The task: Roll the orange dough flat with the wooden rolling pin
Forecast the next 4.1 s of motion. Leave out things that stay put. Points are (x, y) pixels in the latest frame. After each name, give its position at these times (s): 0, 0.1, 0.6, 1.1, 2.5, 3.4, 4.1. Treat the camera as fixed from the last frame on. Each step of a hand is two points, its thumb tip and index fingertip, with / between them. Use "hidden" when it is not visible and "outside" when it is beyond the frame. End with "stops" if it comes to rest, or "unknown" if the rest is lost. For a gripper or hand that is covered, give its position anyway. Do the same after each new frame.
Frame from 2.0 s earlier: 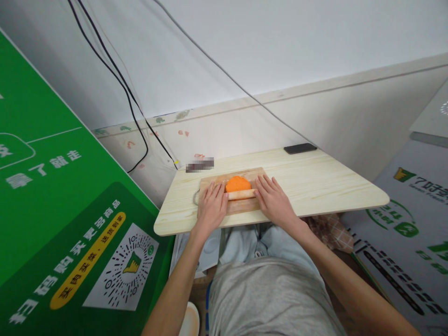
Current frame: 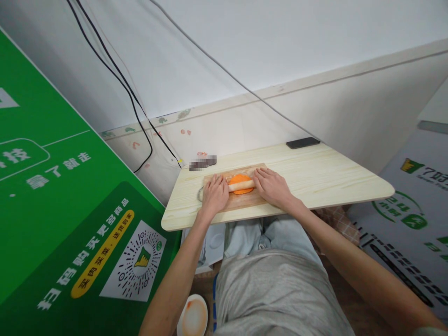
wooden rolling pin: (242, 185) (242, 186) (242, 181) (239, 177) (242, 182) (243, 184) (237, 175)
left hand: (225, 184)/(226, 179) (225, 185)/(226, 179) (226, 176)/(225, 167) (223, 172)/(222, 164) (225, 179)/(227, 175) (227, 181)/(229, 176) (221, 172)/(224, 168)
right hand: (255, 177)/(253, 174) (255, 179)/(253, 174) (253, 172)/(251, 169) (250, 166)/(249, 167) (256, 175)/(256, 173) (255, 176)/(255, 174) (249, 163)/(251, 166)

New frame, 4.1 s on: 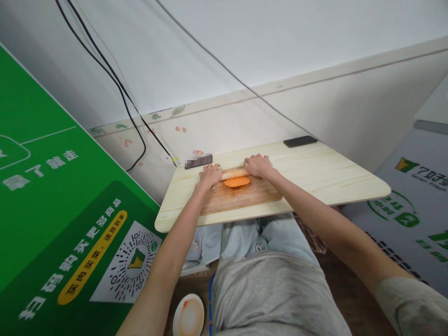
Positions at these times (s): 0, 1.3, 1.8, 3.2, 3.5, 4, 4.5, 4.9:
wooden rolling pin: (234, 174) (239, 159) (238, 160) (238, 160) (232, 172) (235, 176) (235, 180) (236, 184)
left hand: (217, 171)/(220, 167) (224, 167)/(226, 166) (240, 188)/(237, 166) (222, 173)/(225, 170) (209, 162)/(212, 163) (218, 172)/(224, 170) (220, 179)/(224, 181) (220, 183)/(225, 180)
right hand: (246, 162)/(247, 165) (257, 151)/(257, 163) (256, 151)/(255, 162) (256, 151)/(256, 163) (248, 158)/(251, 167) (248, 166)/(249, 167) (251, 172)/(252, 175) (252, 180)/(253, 171)

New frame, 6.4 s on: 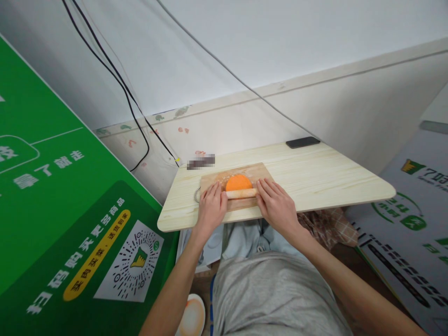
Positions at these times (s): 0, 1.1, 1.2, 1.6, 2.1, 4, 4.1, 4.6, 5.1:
wooden rolling pin: (242, 193) (238, 179) (237, 180) (237, 182) (238, 185) (239, 179) (239, 179) (240, 182) (240, 185)
left hand: (223, 193)/(224, 184) (221, 173)/(221, 168) (222, 173)/(221, 167) (221, 177)/(223, 173) (221, 181)/(223, 180) (222, 173)/(225, 169) (222, 173)/(225, 169) (224, 175)/(227, 176) (224, 175)/(227, 177)
right hand: (258, 194)/(254, 182) (250, 168)/(252, 173) (250, 168)/(251, 172) (251, 172)/(253, 176) (251, 178)/(251, 177) (250, 167)/(250, 168) (251, 168)/(250, 167) (254, 174)/(255, 174) (254, 183)/(260, 174)

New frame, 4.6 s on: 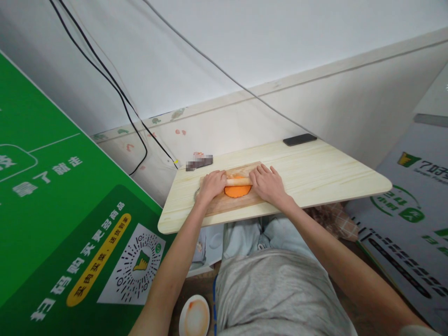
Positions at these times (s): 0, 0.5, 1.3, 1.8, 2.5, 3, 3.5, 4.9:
left hand: (222, 175)/(225, 176) (222, 176)/(226, 177) (223, 172)/(226, 168) (222, 171)/(226, 166) (222, 174)/(226, 170) (223, 171)/(224, 162) (223, 171)/(225, 164) (224, 175)/(227, 179)
right hand: (252, 173)/(253, 173) (252, 182)/(257, 173) (250, 167)/(250, 169) (249, 163)/(249, 164) (252, 169)/(253, 170) (250, 164)/(252, 166) (252, 167)/(253, 168) (249, 169)/(250, 167)

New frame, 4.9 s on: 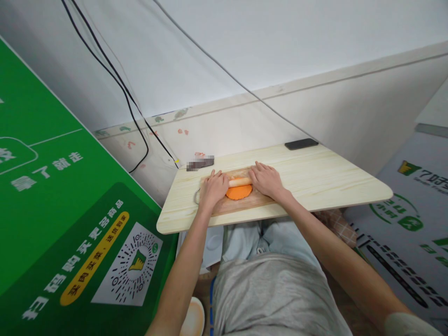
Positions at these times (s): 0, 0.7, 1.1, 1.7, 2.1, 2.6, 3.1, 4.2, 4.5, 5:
wooden rolling pin: (240, 182) (242, 189) (240, 189) (245, 168) (244, 174) (244, 176) (244, 177) (246, 174) (242, 175) (242, 176)
left hand: (225, 176)/(228, 179) (227, 187)/(228, 179) (226, 187)/(223, 177) (237, 193)/(235, 181) (246, 196)/(241, 184) (246, 195)/(243, 184) (246, 195)/(243, 184) (243, 194)/(235, 179) (240, 197)/(243, 188) (241, 195)/(240, 187)
right hand: (251, 171)/(251, 169) (255, 185)/(255, 175) (253, 191)/(247, 180) (254, 173)/(253, 169) (253, 179)/(251, 175) (253, 181)/(247, 175) stops

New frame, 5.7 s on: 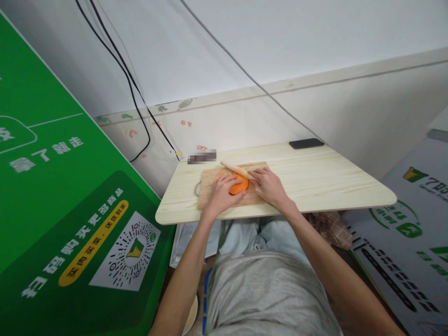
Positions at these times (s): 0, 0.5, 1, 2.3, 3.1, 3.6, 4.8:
left hand: (243, 191)/(242, 183) (240, 191)/(242, 183) (242, 189)/(235, 175) (247, 192)/(246, 183) stops

